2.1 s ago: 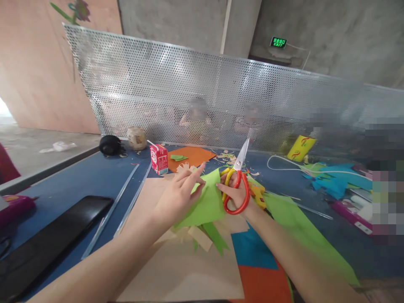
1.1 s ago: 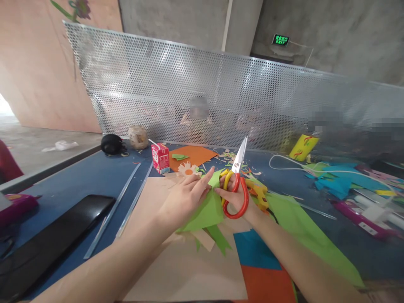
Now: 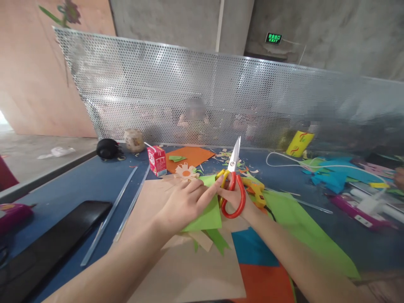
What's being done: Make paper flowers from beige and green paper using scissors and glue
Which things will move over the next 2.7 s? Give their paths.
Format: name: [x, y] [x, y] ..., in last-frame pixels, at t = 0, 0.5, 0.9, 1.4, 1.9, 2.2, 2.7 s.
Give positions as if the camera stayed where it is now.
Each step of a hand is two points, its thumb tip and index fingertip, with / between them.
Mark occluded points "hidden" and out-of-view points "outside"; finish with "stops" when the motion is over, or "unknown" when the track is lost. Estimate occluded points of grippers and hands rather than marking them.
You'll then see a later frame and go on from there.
red and yellow scissors: [232, 176] [231, 176] [231, 177] [233, 174] [235, 175] [244, 173] [262, 173]
light green paper sheet: [205, 209] [202, 207] [203, 205] [208, 203] [197, 202] [202, 201] [216, 177]
left hand: [203, 191]/[220, 179] [203, 191]/[227, 178] [207, 193]/[229, 179] [204, 191]/[214, 172] [231, 249]/[234, 258] [234, 257]/[231, 263] [198, 203]/[196, 195]
right hand: [212, 188]/[219, 185] [211, 188]/[220, 188] [213, 187]/[221, 188] [215, 184]/[220, 180] [215, 187]/[220, 180] [222, 184]/[226, 175] [240, 171]/[243, 166]

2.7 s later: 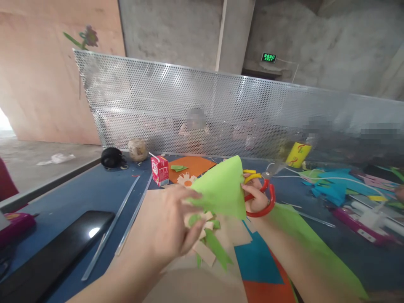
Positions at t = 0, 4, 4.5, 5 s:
red and yellow scissors: [264, 185] [224, 220] stops
light green paper sheet: [220, 189] [234, 201] [251, 209] [242, 208]
left hand: [204, 214]/[201, 206] [206, 207]/[217, 189] unknown
right hand: [242, 183]/[245, 178] [225, 207]/[220, 199] [222, 216]/[222, 200] [221, 214]/[218, 203]

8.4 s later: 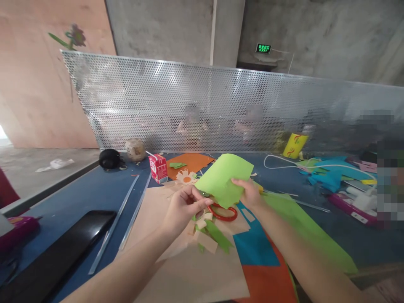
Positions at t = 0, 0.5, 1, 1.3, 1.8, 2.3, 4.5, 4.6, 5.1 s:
light green paper sheet: hidden [223, 179] [218, 182] [216, 183] [216, 182] [216, 182] [217, 181] [217, 181] [210, 184]
left hand: [212, 199]/[200, 205] [215, 202]/[206, 202] [209, 223]/[203, 217] [209, 223]/[207, 222] [217, 224]/[207, 219] [218, 220]/[208, 216] unknown

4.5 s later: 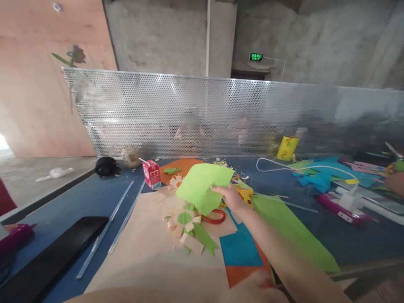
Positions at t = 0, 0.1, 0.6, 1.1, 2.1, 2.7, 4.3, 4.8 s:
red and yellow scissors: [212, 215] [212, 215] [212, 215] [212, 215] [212, 215] [198, 206] hidden hidden
light green paper sheet: [204, 185] [204, 185] [197, 188] [190, 190] [179, 166] [154, 165] [163, 146] [177, 149]

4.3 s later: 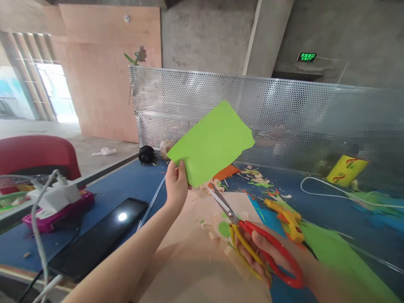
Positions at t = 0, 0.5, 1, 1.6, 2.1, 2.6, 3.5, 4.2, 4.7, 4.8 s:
light green paper sheet: [212, 144] [227, 149] [226, 150] [226, 153] [230, 156] [228, 156] [229, 158] stops
left hand: [184, 161]/[187, 163] [194, 166]/[197, 162] [194, 167]/[197, 164] [198, 169]/[200, 172] [200, 171]/[202, 172] [199, 170]/[201, 171] [199, 171]/[201, 172] [200, 172]/[201, 175] [202, 173]/[204, 173] [202, 173]/[204, 173]

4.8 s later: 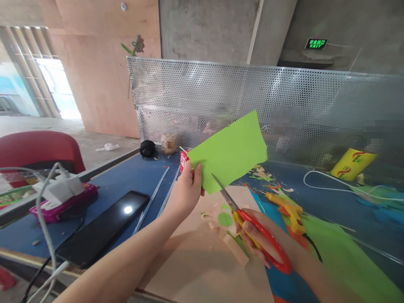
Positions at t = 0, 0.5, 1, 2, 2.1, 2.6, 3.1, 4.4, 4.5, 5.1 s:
red and yellow scissors: [242, 218] [242, 218] [243, 218] [241, 216] [241, 215] [241, 214] [242, 213] [245, 211] [245, 210] [246, 216]
light green paper sheet: [229, 152] [230, 153] [232, 154] [234, 156] [234, 156] [234, 157] [236, 158] hidden hidden hidden
left hand: [201, 166]/[204, 166] [204, 166]/[205, 167] [205, 167]/[206, 168] [209, 170]/[210, 172] [209, 170]/[210, 173] [211, 171]/[211, 174] [214, 173]/[212, 178] [222, 179]/[218, 181] [223, 180]/[219, 181] [197, 164]/[210, 156]
right hand: [237, 219]/[243, 229] [236, 218]/[242, 226] [236, 218]/[242, 225] [233, 218]/[241, 223] [232, 217]/[241, 223] [233, 216]/[242, 222] [235, 216]/[242, 222] [234, 218]/[243, 220] [235, 217]/[242, 219] [232, 223]/[244, 224]

